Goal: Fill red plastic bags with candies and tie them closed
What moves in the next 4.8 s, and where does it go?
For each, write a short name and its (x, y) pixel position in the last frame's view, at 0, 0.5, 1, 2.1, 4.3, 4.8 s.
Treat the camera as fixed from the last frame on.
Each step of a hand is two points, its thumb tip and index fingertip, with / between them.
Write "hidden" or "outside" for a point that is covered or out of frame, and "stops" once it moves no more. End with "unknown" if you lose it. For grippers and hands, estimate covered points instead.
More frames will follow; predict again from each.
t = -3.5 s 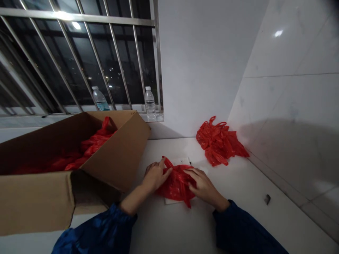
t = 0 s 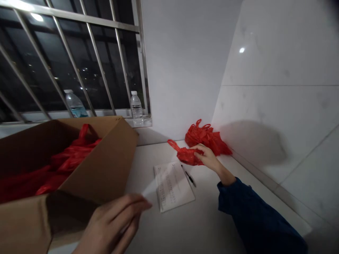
red plastic bag with candies: (188, 155) (172, 182) (170, 184) (174, 179) (179, 192) (180, 183)
left hand: (133, 214)/(149, 208) (167, 187)/(172, 182) (165, 182)/(167, 183) (165, 177)/(157, 161) (174, 186)/(164, 191) (172, 188)/(171, 175)
right hand: (195, 153)/(189, 150) (181, 178)/(180, 177) (181, 181)/(178, 180) (193, 165)/(195, 160) (184, 190)/(178, 183) (181, 183)/(173, 177)

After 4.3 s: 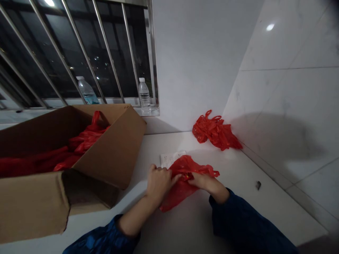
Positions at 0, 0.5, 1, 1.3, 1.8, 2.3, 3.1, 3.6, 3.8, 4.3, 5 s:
red plastic bag with candies: (183, 180) (184, 172) (181, 173) (184, 173) (180, 176) (181, 175) (181, 164) (184, 166) (179, 170) (170, 176) (171, 180)
left hand: (179, 174)/(168, 178) (176, 176)/(175, 164) (170, 182)/(171, 162) (170, 177)/(170, 158) (157, 191)/(163, 170) (158, 206)/(163, 199) (170, 121)/(170, 116) (182, 149)/(180, 142) (177, 150)/(175, 158) (170, 145)/(175, 146) (167, 148)/(167, 145)
right hand: (188, 179)/(182, 172) (185, 172)/(178, 166) (182, 173)/(181, 172) (190, 165)/(187, 160) (193, 177)/(187, 169) (213, 180)/(207, 167) (190, 134)/(191, 125) (185, 140)/(182, 135) (182, 145)/(178, 144) (181, 153)/(175, 153) (181, 162)/(179, 156)

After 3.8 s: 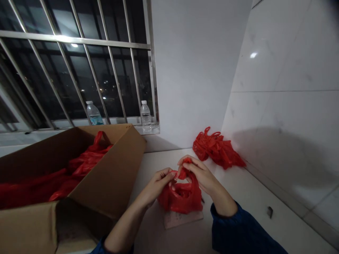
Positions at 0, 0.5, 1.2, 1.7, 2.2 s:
red plastic bag with candies: (181, 194) (171, 201) (171, 207) (176, 198) (163, 196)
left hand: (178, 171)/(176, 180) (171, 167)/(176, 166) (168, 170)/(168, 166) (178, 186)/(180, 174) (161, 181)/(168, 169)
right hand: (183, 166)/(179, 165) (182, 174)/(176, 175) (182, 185)/(180, 179) (178, 176)/(177, 164) (160, 220)/(159, 198)

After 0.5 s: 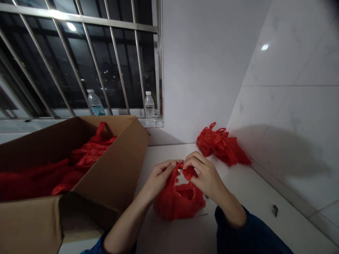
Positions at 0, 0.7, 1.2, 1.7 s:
red plastic bag with candies: (179, 198) (181, 205) (185, 196) (171, 193)
left hand: (179, 162)/(183, 162) (177, 166)/(176, 162) (186, 183)/(187, 170) (169, 177)/(175, 165)
right hand: (189, 170)/(184, 171) (192, 183)/(189, 175) (189, 173)/(187, 160) (168, 217)/(166, 194)

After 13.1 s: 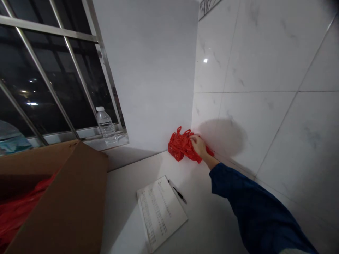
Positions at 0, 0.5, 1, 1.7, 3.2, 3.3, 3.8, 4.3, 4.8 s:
red plastic bag with candies: (200, 150) (203, 145) (164, 192) (153, 219) (161, 220) (159, 222) (159, 231) (162, 220) (162, 222)
right hand: (188, 140)/(187, 139) (200, 137)/(200, 137) (170, 178)/(169, 182) (160, 212)/(159, 210) (184, 191)/(183, 189) (188, 189)/(187, 177) (173, 224)/(169, 226) (167, 226)/(168, 212) (171, 220)/(164, 208)

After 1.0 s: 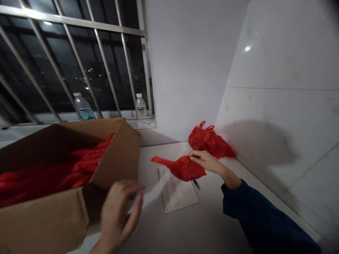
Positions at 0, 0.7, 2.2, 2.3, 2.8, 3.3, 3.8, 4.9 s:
red plastic bag with candies: (184, 168) (172, 185) (180, 186) (179, 186) (179, 192) stops
left hand: (147, 192)/(150, 184) (169, 181)/(171, 179) (164, 182)/(166, 180) (156, 182)/(157, 181) (162, 199)/(165, 212) (175, 192)/(169, 198) (174, 203)/(173, 184) (171, 202)/(170, 183)
right hand: (191, 158)/(189, 162) (178, 182)/(178, 181) (201, 172)/(200, 171) (205, 171)/(205, 162) (188, 192)/(185, 193) (182, 194)/(183, 185) (185, 191)/(181, 181) unknown

